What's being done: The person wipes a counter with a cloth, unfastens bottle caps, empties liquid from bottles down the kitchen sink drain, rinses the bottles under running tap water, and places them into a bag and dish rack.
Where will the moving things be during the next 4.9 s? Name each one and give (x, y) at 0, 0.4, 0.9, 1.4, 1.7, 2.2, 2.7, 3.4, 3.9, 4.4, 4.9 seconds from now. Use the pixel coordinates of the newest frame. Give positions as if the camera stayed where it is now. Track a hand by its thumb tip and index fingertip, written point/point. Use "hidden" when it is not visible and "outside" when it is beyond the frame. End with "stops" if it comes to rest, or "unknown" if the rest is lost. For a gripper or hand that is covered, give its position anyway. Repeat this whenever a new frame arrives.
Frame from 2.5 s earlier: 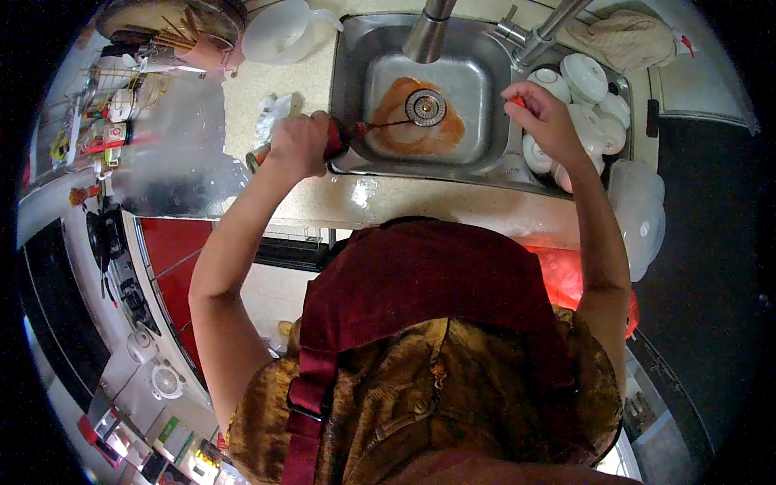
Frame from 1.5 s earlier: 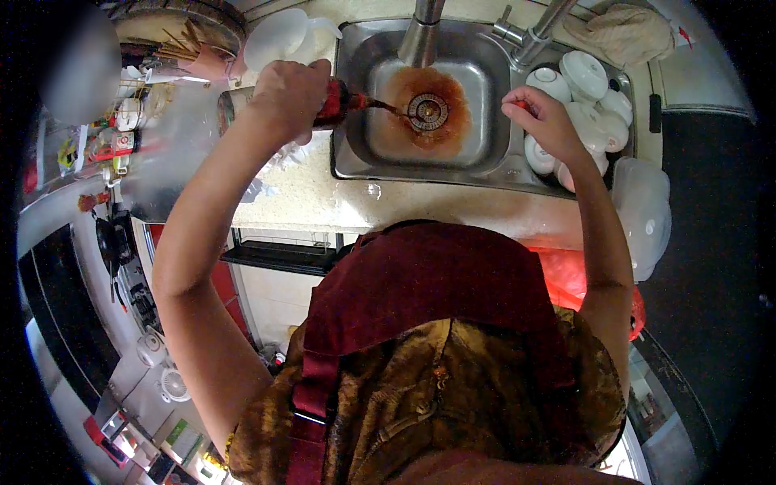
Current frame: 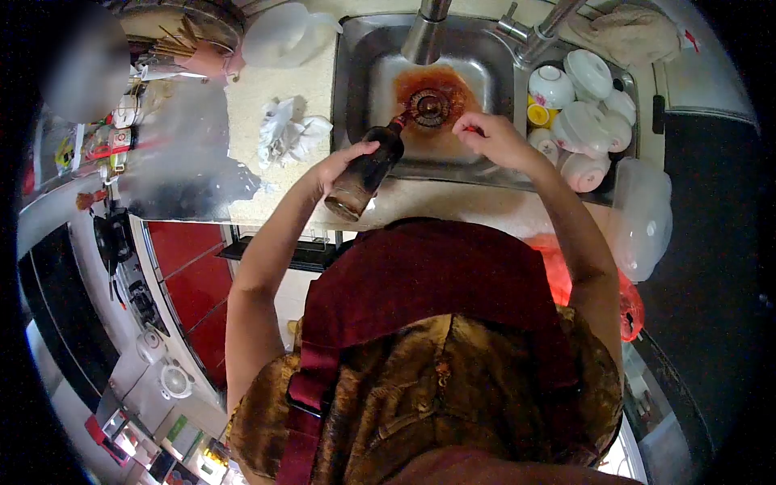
glass bottle with red label: (366, 169) (377, 166) (383, 166) (370, 163) (381, 165) (374, 166) (392, 146) (427, 80) (414, 73) (397, 66) (395, 77)
small red bottle cap: (470, 129) (473, 125) (473, 130) (455, 140) (447, 145) hidden hidden hidden hidden hidden hidden
left hand: (375, 143)/(385, 163) (361, 129)/(398, 145) (357, 137)/(404, 140) (334, 142)/(388, 133) (348, 144)/(396, 137) (341, 139)/(389, 137) (374, 119)/(402, 123) (411, 52)/(429, 59) (397, 51)/(419, 52) (370, 57)/(403, 52) (362, 65)/(405, 63)
right hand: (462, 137)/(456, 131) (463, 132)/(461, 131) (459, 131)/(459, 133) (447, 131)/(444, 140) (433, 131)/(429, 140) (456, 115)/(454, 124) (493, 43)/(508, 27) (492, 25)/(515, 7) (459, 49)/(473, 34) (396, 100)/(425, 77) (394, 100)/(418, 84)

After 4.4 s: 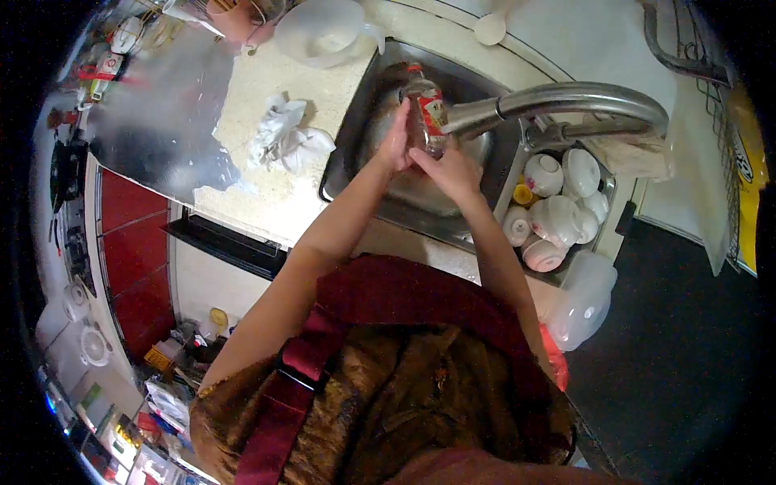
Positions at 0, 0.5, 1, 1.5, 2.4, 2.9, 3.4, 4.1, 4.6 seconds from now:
glass bottle with red label: (426, 115) (420, 127) (422, 142) (439, 135) (428, 143) (432, 141) (432, 141) (433, 140) (409, 161)
left hand: (406, 97)/(434, 102) (395, 102)/(433, 115) (396, 114)/(439, 125) (442, 115)/(453, 126) (428, 171)/(423, 126) (435, 170)/(432, 126) (437, 168)/(433, 125) (435, 166)/(430, 120) (397, 131)/(416, 144)
right hand: (414, 152)/(445, 135) (413, 152)/(438, 142) (418, 134)/(435, 126) (463, 140)/(462, 142) (430, 151)/(440, 141) (435, 147)/(443, 140) (437, 146)/(446, 135) (445, 141)/(451, 139) (446, 104)/(436, 104)

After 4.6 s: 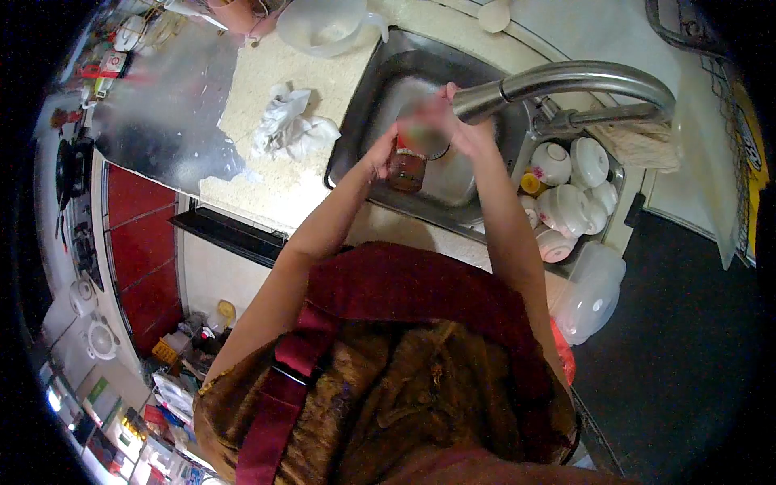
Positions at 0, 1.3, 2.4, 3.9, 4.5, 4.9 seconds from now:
glass bottle with red label: (415, 148) (422, 118) (428, 140) (431, 137) (438, 131) (439, 120)
left hand: (402, 119)/(421, 131) (393, 94)/(433, 99) (417, 128)/(431, 114) (424, 109)/(431, 114) (423, 104)/(439, 116) (429, 96)/(445, 102)
right hand: (450, 90)/(441, 90) (422, 163)/(443, 131) (434, 133)/(449, 124) (448, 118)/(451, 128) (459, 104)/(460, 97) (435, 114)/(454, 112)

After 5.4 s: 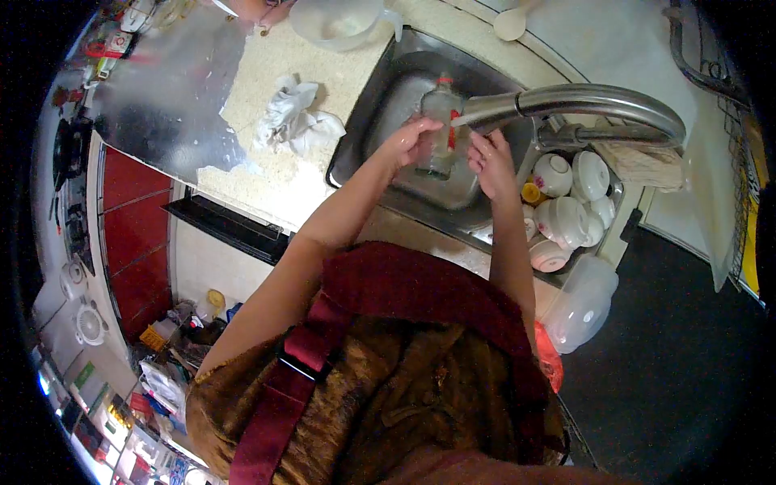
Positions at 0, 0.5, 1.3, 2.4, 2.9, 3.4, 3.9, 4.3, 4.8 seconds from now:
glass bottle with red label: (439, 129) (429, 136) (434, 137) (433, 137) (432, 147) (429, 142) stops
left hand: (440, 119)/(446, 117) (431, 161)/(426, 116) (431, 167)/(433, 116) (440, 167)/(428, 116) (431, 141)/(441, 139) (411, 108)/(443, 124) (409, 104)/(444, 120) (404, 101)/(447, 119) (404, 106)/(448, 126)
right hand: (476, 134)/(474, 129) (476, 131)/(471, 129) (483, 129)/(478, 134) (444, 130)/(447, 115) (450, 113)/(455, 105) (449, 128)/(454, 122) (451, 129)/(455, 133) stops

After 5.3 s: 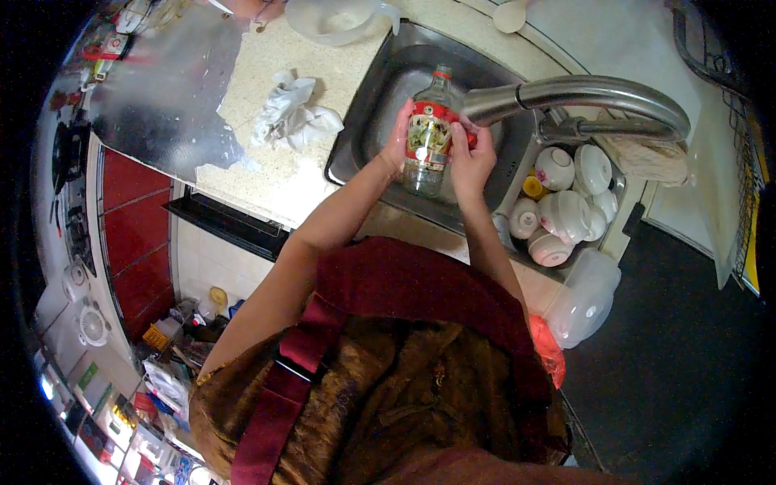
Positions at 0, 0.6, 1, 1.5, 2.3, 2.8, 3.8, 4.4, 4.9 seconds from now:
glass bottle with red label: (430, 133) (426, 135) (430, 134) (434, 133) (436, 135) (439, 118) (437, 115) (435, 110) (432, 108)
left hand: (404, 95)/(451, 113) (400, 102)/(446, 117) (406, 100)/(448, 115) (426, 111)/(444, 119) (436, 108)/(431, 99) (440, 91)/(435, 102) (452, 98)/(426, 91) (449, 90)/(424, 87) (451, 92)/(413, 81)
right hand: (455, 126)/(459, 126) (450, 129)/(454, 124) (456, 127)/(460, 122) (451, 128)/(460, 122) (445, 117)/(448, 122) (433, 138)/(464, 119) (449, 145)/(453, 139) (450, 135)/(451, 135) (448, 132)/(446, 134)

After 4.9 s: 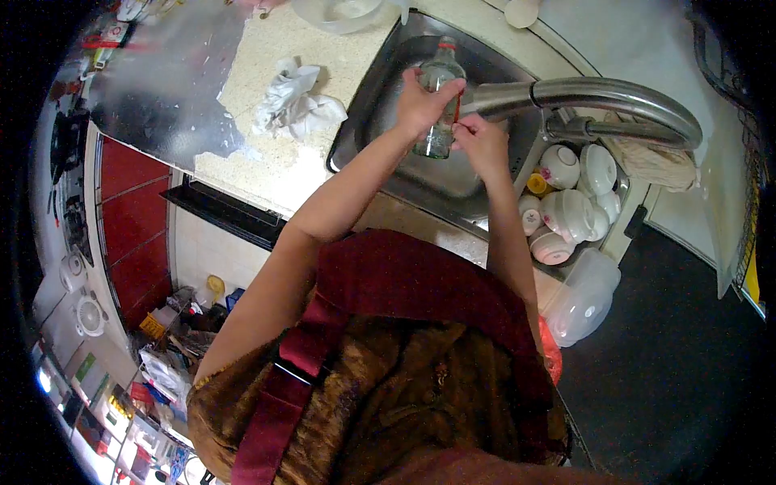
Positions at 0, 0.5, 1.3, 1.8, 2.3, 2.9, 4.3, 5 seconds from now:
glass bottle with red label: (439, 101) (434, 97) (435, 98) (437, 104) (437, 107) (442, 111) (442, 115) (455, 119)
left hand: (460, 84)/(420, 72) (458, 83)/(412, 69) (454, 80)/(414, 72) (445, 78)/(432, 81) (447, 78)/(435, 83) (452, 84)/(431, 86) (435, 77)/(459, 95) (448, 83)/(465, 99)
right hand: (455, 125)/(452, 127) (453, 124)/(453, 125) (455, 122)/(459, 121) (465, 122)/(470, 122) (457, 121)/(458, 115) (460, 123)/(463, 121) (473, 114)/(471, 110) (488, 105)/(486, 104)

